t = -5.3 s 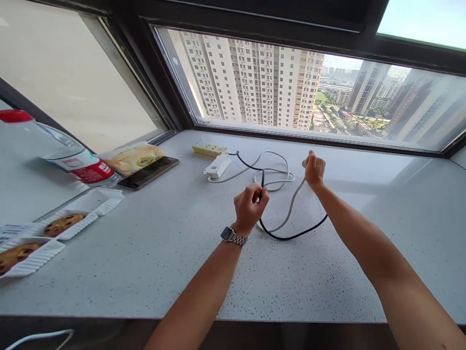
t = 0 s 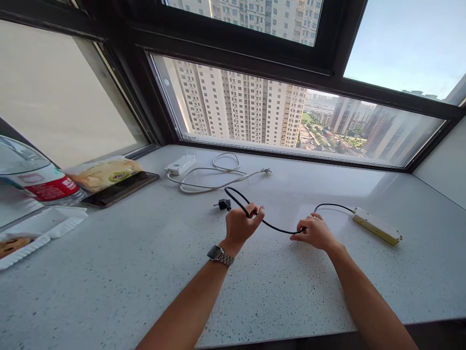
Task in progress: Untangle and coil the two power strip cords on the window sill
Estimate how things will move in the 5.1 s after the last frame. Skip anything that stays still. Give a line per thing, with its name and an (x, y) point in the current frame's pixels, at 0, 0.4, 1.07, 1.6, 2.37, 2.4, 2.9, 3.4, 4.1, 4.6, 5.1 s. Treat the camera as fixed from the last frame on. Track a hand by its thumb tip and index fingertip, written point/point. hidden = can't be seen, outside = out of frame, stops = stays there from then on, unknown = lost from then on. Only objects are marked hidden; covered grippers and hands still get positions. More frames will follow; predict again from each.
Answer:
yellow power strip with black cord: (376, 227) (383, 232) (377, 232) (355, 231) (356, 231) (357, 231) (343, 251) (339, 247) (332, 250) (337, 250) (303, 222)
left hand: (262, 208)/(256, 217) (248, 201)/(246, 212) (289, 234)/(265, 236) (309, 276)/(287, 258) (254, 211)/(261, 236) (254, 211)/(261, 236) (302, 264)/(280, 259) (306, 248)/(293, 252) (301, 232)/(287, 239) (298, 230)/(290, 233) (302, 245)/(307, 240)
right hand: (289, 235)/(298, 235) (313, 218)/(311, 218) (310, 215)/(312, 219) (291, 219)/(287, 222) (308, 224)/(308, 225) (308, 224)/(309, 226) (287, 232)/(286, 238) (292, 221)/(281, 225) (340, 268)/(332, 236) (362, 258)/(352, 233) (292, 188)/(300, 186)

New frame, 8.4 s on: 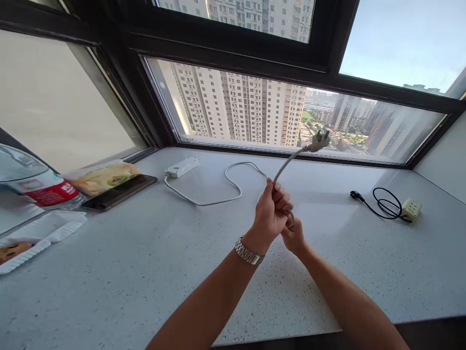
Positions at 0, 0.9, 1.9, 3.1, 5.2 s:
white power strip with white cord: (183, 167) (185, 169) (217, 175) (223, 178) (321, 193)
left hand: (270, 170)/(274, 191) (280, 209)/(283, 222) (230, 209)/(215, 229) (212, 167)/(207, 200) unknown
right hand: (273, 223)/(274, 230) (292, 222)/(290, 231) (319, 204)/(333, 214) (303, 221)/(310, 231) (295, 220)/(308, 226)

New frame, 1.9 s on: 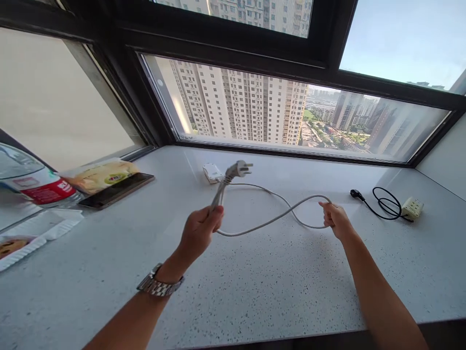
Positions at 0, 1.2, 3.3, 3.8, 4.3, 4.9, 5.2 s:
white power strip with white cord: (213, 173) (220, 177) (320, 192) (346, 245) (327, 256) (307, 248) (299, 254)
left hand: (224, 208)/(209, 229) (202, 165)/(198, 199) unknown
right hand: (318, 203)/(332, 213) (301, 220)/(309, 230) (293, 219)/(306, 226) (306, 201)/(299, 211) (283, 233)/(277, 207) (259, 286)/(279, 281) (283, 266)/(277, 233)

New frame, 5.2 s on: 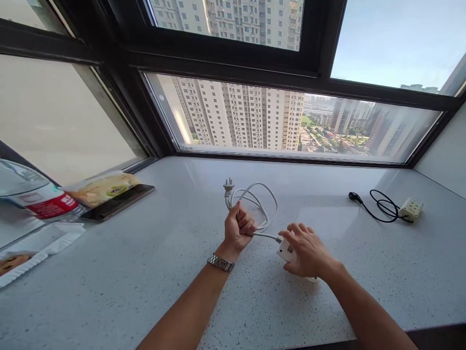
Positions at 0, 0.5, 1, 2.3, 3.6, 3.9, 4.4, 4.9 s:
yellow power strip with black cord: (411, 209) (411, 209) (411, 209) (411, 209) (406, 210) (394, 209) (391, 208) (371, 212)
white power strip with white cord: (299, 261) (296, 243) (293, 238) (308, 203) (350, 177) (349, 177) (346, 177) (345, 176)
left hand: (242, 201)/(237, 221) (243, 209)/(236, 210) (272, 224)/(276, 219) (261, 209)/(264, 217) (267, 218)/(270, 223) (269, 219)/(271, 226) (285, 228)/(287, 216) (288, 243)/(286, 222)
right hand: (283, 273)/(278, 239) (296, 256)/(292, 237) (301, 241)/(282, 223) (311, 216)/(299, 210) (332, 199)/(330, 197) (319, 193)/(317, 185) (288, 211)/(289, 212) (292, 204)/(294, 201)

